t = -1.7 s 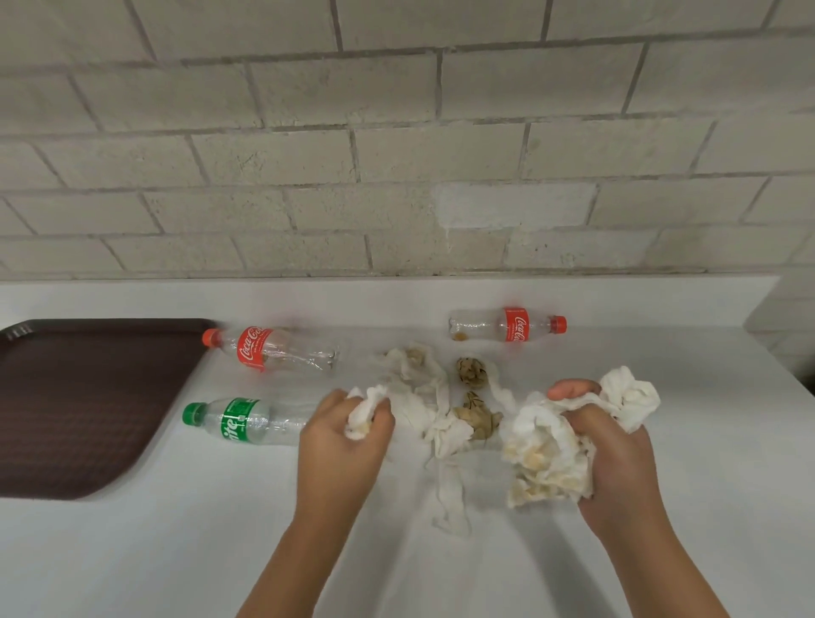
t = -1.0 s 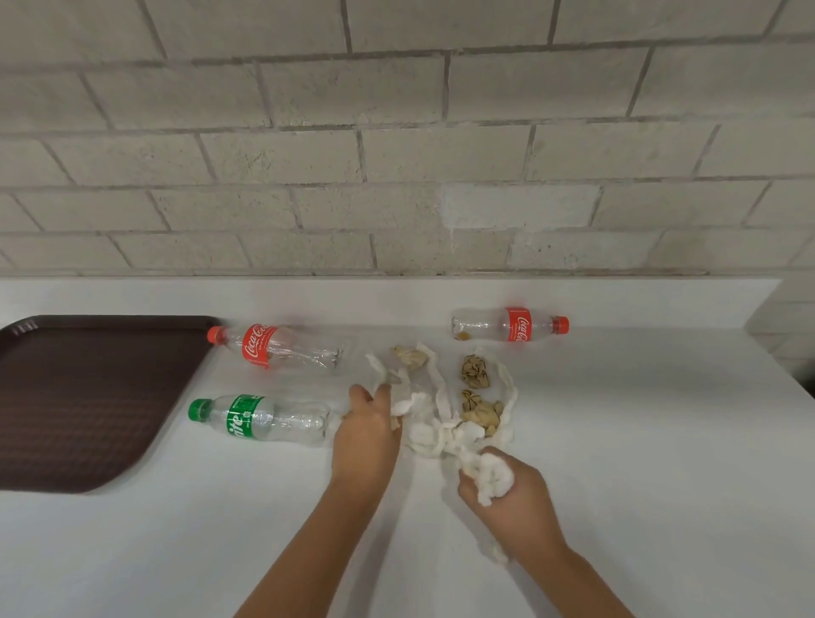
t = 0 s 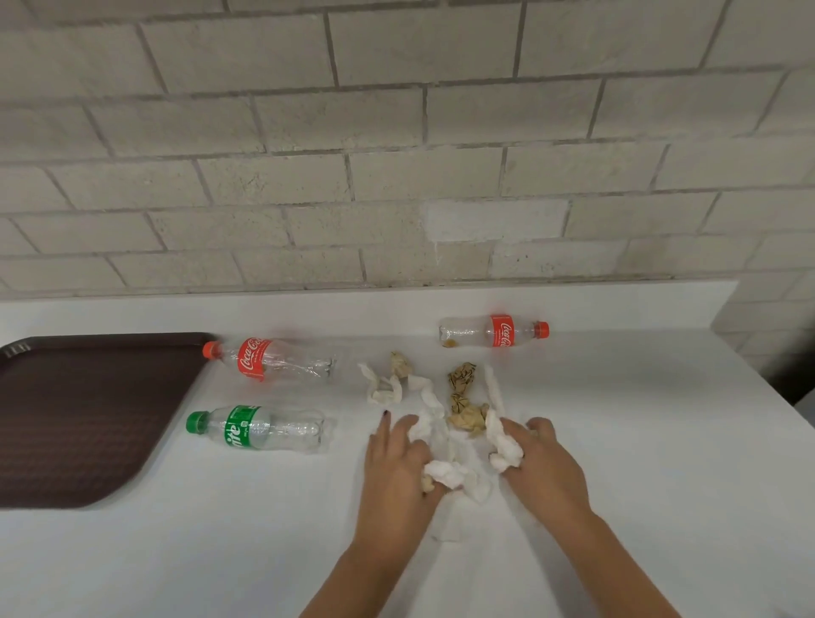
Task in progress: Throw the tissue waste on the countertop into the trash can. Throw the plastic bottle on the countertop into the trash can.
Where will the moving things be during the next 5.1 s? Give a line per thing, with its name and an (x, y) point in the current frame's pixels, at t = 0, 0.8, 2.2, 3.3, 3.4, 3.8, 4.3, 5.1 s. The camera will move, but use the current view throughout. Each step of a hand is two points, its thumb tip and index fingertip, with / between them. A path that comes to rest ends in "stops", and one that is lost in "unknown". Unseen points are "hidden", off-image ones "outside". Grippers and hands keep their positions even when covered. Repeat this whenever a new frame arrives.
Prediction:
large stained white tissue wad: (504, 443) (615, 510) outside outside outside outside stops
white tissue bunch: (442, 469) (393, 498) outside outside outside outside hidden hidden
crumpled brown tissue: (465, 401) (465, 401) (465, 401) (465, 401) (465, 401) (465, 401) (465, 401) (458, 383)
left hand: (459, 484)/(434, 470) (386, 466)/(394, 440) outside outside outside outside outside (291, 448)/(277, 385)
right hand: (504, 460)/(498, 425) (587, 495)/(594, 478) outside outside outside outside outside (408, 424)/(435, 404)

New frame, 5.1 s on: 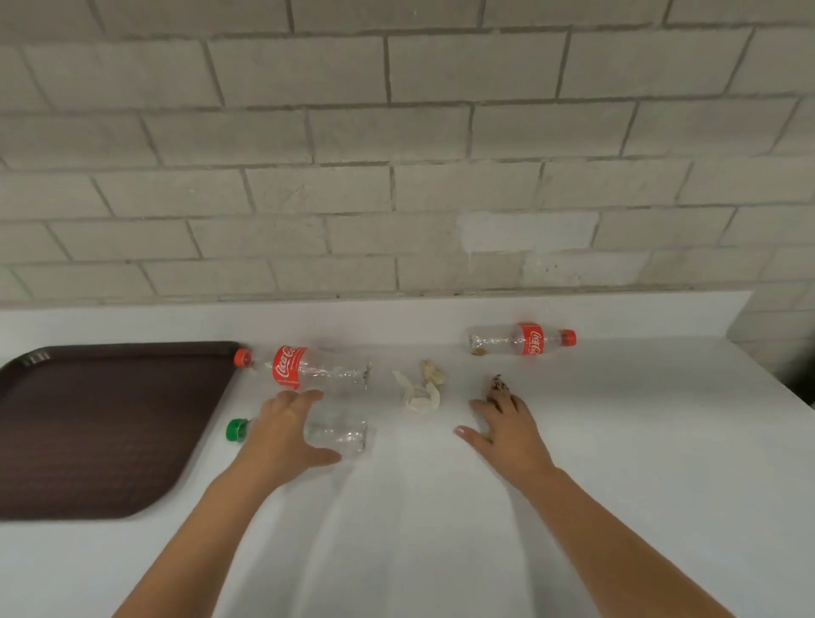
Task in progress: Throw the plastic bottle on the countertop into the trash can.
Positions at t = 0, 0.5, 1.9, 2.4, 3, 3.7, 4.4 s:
crumpled brown tissue: (499, 389) (424, 359) hidden hidden outside stops
small twisted tissue scrap: (422, 387) (416, 393) outside outside outside hidden hidden
green-label Sprite bottle: (306, 435) (318, 427) outside outside outside outside outside
left hand: (339, 453)/(320, 390) (333, 445)/(306, 403) outside outside outside outside (378, 413)/(378, 379)
right hand: (454, 428)/(472, 411) (391, 356)/(417, 331) outside outside outside outside (501, 384)/(513, 339)

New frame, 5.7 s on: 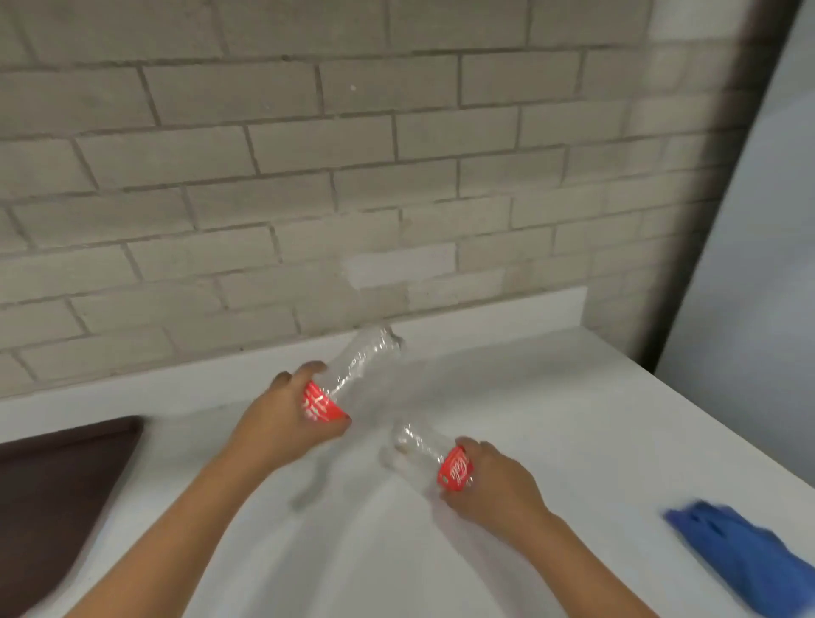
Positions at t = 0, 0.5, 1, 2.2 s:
red-label Coca-Cola bottle: (334, 389) outside outside outside
small red-label Coca-Cola bottle: (448, 464) outside outside outside
left hand: (352, 422)/(331, 368) outside outside outside
right hand: (439, 488)/(454, 434) outside outside outside

